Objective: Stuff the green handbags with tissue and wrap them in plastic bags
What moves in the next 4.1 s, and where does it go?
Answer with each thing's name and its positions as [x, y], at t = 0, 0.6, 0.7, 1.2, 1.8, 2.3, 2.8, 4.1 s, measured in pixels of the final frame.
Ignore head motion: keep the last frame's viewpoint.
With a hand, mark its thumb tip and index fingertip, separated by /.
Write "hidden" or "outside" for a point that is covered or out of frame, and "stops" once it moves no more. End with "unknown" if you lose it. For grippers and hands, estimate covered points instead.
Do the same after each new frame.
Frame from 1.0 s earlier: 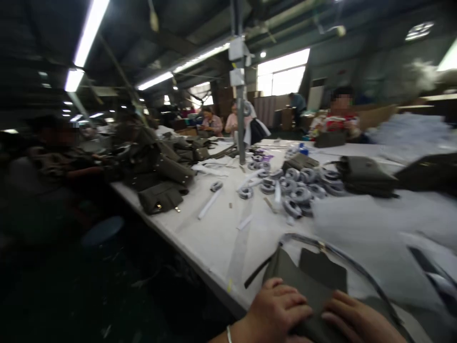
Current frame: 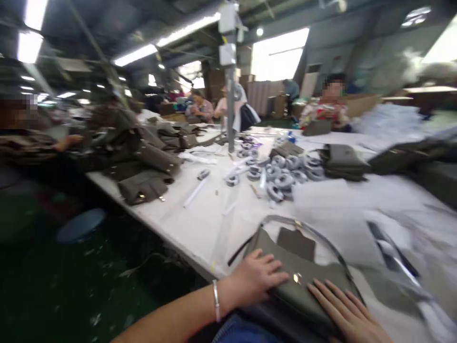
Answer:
white tissue sheet: [332, 212] [332, 212] [332, 212] [326, 203] [325, 204] [321, 205] [310, 214] [283, 264]
left hand: [274, 295]/[288, 279] [276, 307]/[299, 300] [276, 305]/[298, 299] [276, 300]/[297, 297] [277, 300]/[297, 296] [277, 295]/[295, 294] [276, 301]/[298, 296] [295, 299]/[307, 288]
right hand: [335, 328]/[307, 290] [314, 323]/[306, 293] [326, 286]/[317, 273] [346, 223]/[353, 217] [338, 219]/[345, 217] [335, 213]/[341, 213] [318, 249]/[308, 242] [292, 302]/[285, 268]

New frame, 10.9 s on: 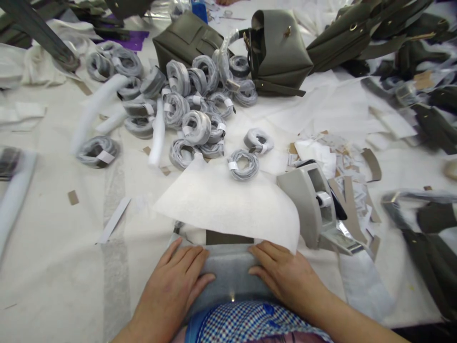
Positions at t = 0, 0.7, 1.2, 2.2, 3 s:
green handbag: [230, 272] [229, 273] [231, 287] [230, 317] [227, 313]
white tissue sheet: [230, 276] [231, 278] [239, 300] outside outside
left hand: [214, 275]/[210, 254] [219, 267]/[214, 248] [227, 328]/[237, 286] [227, 336]/[235, 301] outside
right hand: [253, 269]/[249, 253] [244, 261]/[247, 247] [245, 260]/[250, 249] [252, 317]/[227, 317] [246, 302]/[225, 297]

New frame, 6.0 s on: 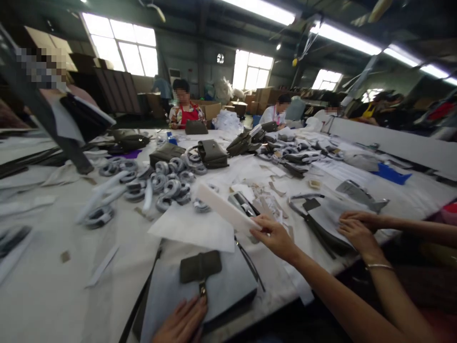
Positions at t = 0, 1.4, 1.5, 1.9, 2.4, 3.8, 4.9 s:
white foam pad: [227, 210] [182, 309] [183, 308] [186, 308] [198, 304] [189, 301] [200, 296]
white foam pad: hidden hidden hidden hidden hidden [176, 211] [257, 293]
left hand: [197, 327]/[211, 309] [199, 337]/[206, 313] [199, 336]/[206, 312] outside/[199, 319] [208, 325]/[211, 296] unknown
right hand: [251, 230]/[246, 219] [218, 307]/[200, 295] [218, 307]/[200, 295] [219, 308]/[201, 294] [235, 309]/[225, 297] [206, 209]/[207, 200] [254, 299]/[257, 283]

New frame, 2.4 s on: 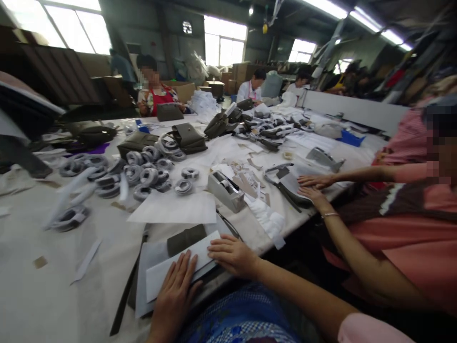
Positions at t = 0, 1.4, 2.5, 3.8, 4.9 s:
white foam pad: [182, 265] [172, 263] [185, 259] [183, 263] [179, 268]
white foam pad: hidden [149, 193] [237, 249] hidden hidden
right hand: [217, 263]/[208, 257] [178, 186]/[180, 178] [234, 253]/[237, 242] [222, 254]/[209, 253] [228, 252]/[227, 240]

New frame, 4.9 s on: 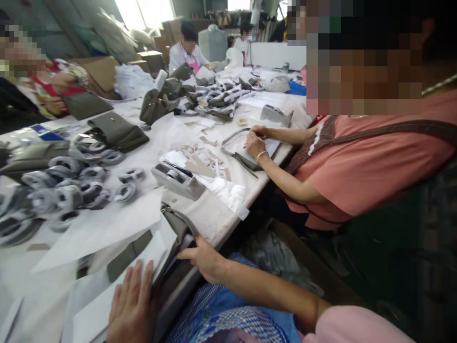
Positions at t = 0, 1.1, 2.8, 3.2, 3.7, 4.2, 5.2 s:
green handbag: [136, 267] [114, 276] [123, 268] [128, 267] stops
white tissue sheet: [100, 232] [100, 232] [100, 232] [79, 228] [89, 201] [72, 185] hidden
white foam pad: [121, 293] [103, 290] [110, 283] [116, 285] stops
left hand: [152, 287]/[149, 265] [140, 277]/[128, 262] [127, 286]/[130, 263] [129, 290]/[138, 265] [144, 274]/[140, 261] unknown
right hand: [175, 252]/[178, 237] [215, 192]/[214, 194] [174, 224]/[169, 223] [126, 238]/[117, 227] [104, 184]/[108, 178] [110, 188]/[97, 177] [130, 223]/[136, 219]

